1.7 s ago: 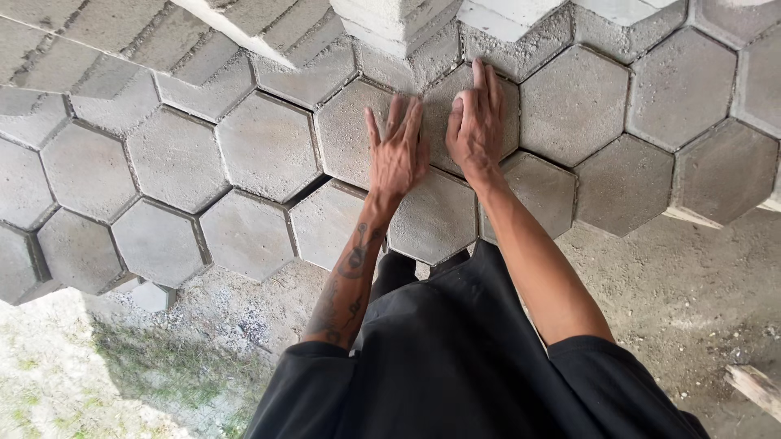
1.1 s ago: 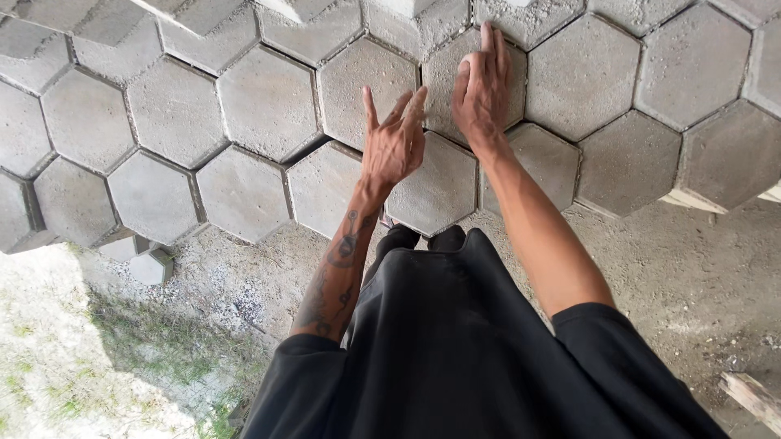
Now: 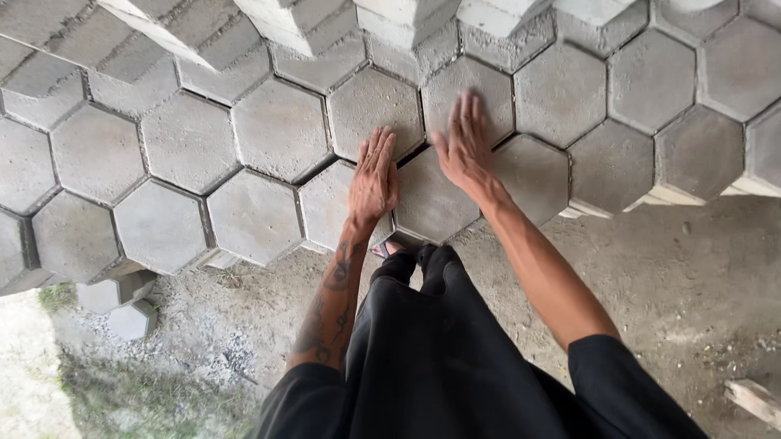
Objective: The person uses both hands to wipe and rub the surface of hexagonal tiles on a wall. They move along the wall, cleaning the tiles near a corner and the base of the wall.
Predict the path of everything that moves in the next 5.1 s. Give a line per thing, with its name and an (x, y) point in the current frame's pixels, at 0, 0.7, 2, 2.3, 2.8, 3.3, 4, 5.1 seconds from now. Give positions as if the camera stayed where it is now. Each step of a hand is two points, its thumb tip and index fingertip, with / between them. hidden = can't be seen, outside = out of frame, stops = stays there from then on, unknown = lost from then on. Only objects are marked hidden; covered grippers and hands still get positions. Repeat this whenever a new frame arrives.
left hand: (392, 167)/(394, 136) (445, 161)/(446, 149) (471, 159)/(468, 132) (477, 155)/(461, 123) (486, 100)/(466, 68) (505, 95)/(505, 66) (518, 93)/(515, 78) (503, 50)/(494, 26)
right hand: (435, 131)/(455, 95) (475, 140)/(500, 112) (510, 148)/(521, 110) (523, 157)/(527, 117) (549, 108)/(560, 71) (554, 99)/(557, 68) (558, 95)/(557, 67) (558, 91)/(557, 63)

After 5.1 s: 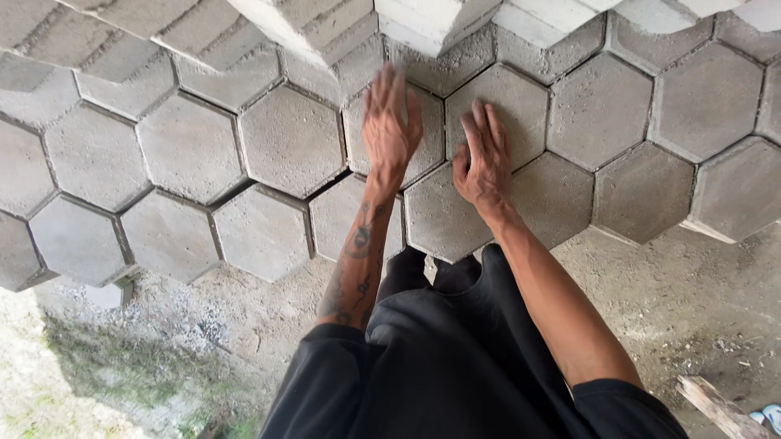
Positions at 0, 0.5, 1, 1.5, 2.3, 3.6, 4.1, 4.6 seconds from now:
left hand: (410, 93)/(402, 63) (397, 81)/(402, 58) (380, 104)/(336, 83) (399, 85)/(343, 65) (425, 90)/(417, 55) (516, 89)/(474, 68) (496, 79)/(478, 58) (517, 60)/(478, 48)
right hand: (465, 145)/(462, 116) (466, 144)/(466, 114) (467, 145)/(463, 113) (463, 148)/(463, 115) (472, 148)/(466, 116) (530, 129)/(543, 88) stops

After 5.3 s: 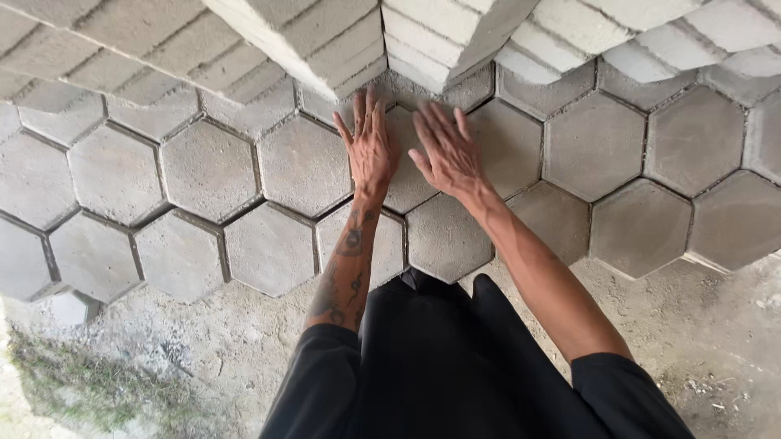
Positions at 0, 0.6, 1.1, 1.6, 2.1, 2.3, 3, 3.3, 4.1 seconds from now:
left hand: (377, 127)/(382, 99) (380, 124)/(358, 101) (404, 109)/(383, 78) (409, 108)/(396, 75) (421, 114)/(408, 82) (425, 120)/(427, 98) (433, 130)/(431, 94) (418, 129)/(412, 90) (409, 154)/(404, 128)
right hand: (407, 149)/(413, 115) (451, 147)/(466, 113) (459, 143)/(468, 111) (460, 143)/(471, 112) (460, 143)/(472, 110) (461, 145)/(474, 110) (463, 146)/(473, 113) (463, 143)/(471, 112) (461, 144)/(467, 116)

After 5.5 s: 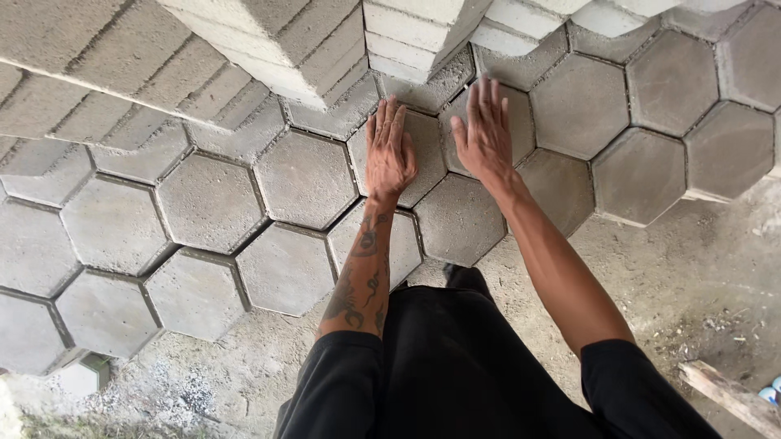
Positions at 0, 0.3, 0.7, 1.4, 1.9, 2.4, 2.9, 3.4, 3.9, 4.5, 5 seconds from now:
left hand: (407, 137)/(403, 106) (414, 135)/(405, 106) (425, 133)/(412, 105) (482, 104)/(440, 77) (480, 102)/(462, 67) (493, 93)/(469, 64) (493, 89)/(472, 60) (494, 76)/(482, 42) (493, 93)/(489, 73) (508, 72)/(449, 68) (496, 99)/(485, 48)
right hand: (456, 116)/(475, 82) (461, 104)/(470, 81) (506, 113)/(516, 77) (507, 112)/(514, 92) (508, 110)/(513, 91) (509, 107)/(516, 87) (507, 108)/(515, 87) (513, 111)/(516, 84) (562, 89)/(563, 67) (579, 75)/(587, 49) (577, 74)/(588, 47)

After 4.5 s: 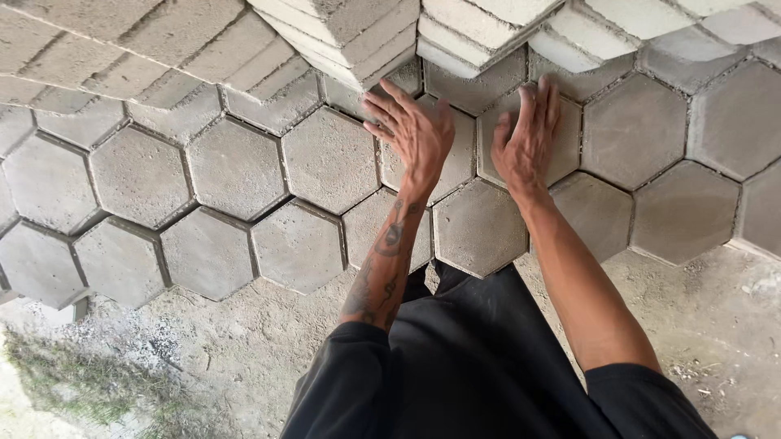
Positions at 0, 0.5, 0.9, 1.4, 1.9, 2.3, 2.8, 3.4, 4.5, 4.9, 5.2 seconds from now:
left hand: (443, 97)/(380, 84) (432, 122)/(416, 69) (435, 102)/(417, 62) (435, 129)/(429, 93) (408, 141)/(391, 117) (413, 135)/(398, 113) (452, 136)/(433, 95) (463, 117)/(429, 76) (481, 127)/(477, 92) (497, 153)/(491, 122) (429, 172)/(390, 153)
right hand: (509, 114)/(520, 87) (511, 112)/(524, 85) (511, 114)/(524, 86) (511, 118)/(522, 92) (511, 116)/(523, 90) (511, 118)/(524, 89) (510, 117)/(523, 89) (511, 116)/(523, 89) (508, 127)/(523, 89) (538, 175)/(554, 133) (505, 192)/(532, 151)

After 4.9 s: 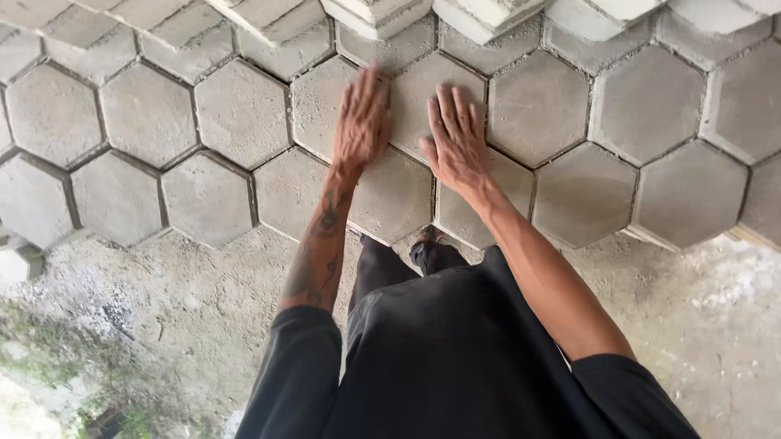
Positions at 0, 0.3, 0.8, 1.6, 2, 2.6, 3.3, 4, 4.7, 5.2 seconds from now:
left hand: (386, 110)/(379, 77) (317, 122)/(278, 99) (334, 167)/(329, 130) (382, 193)/(372, 157) (422, 221)/(420, 191) (402, 194)/(385, 167) (338, 122)/(326, 91) (328, 115)/(324, 84) (363, 123)/(357, 85) (309, 109)/(290, 76)
right hand: (424, 135)/(439, 93) (391, 149)/(414, 108) (371, 169)/(371, 136) (446, 203)/(473, 184) (481, 199)/(510, 176) (455, 161)/(472, 128) (418, 88)/(455, 53) (383, 61)/(386, 30) (401, 87)/(415, 59) (401, 87)/(413, 59)

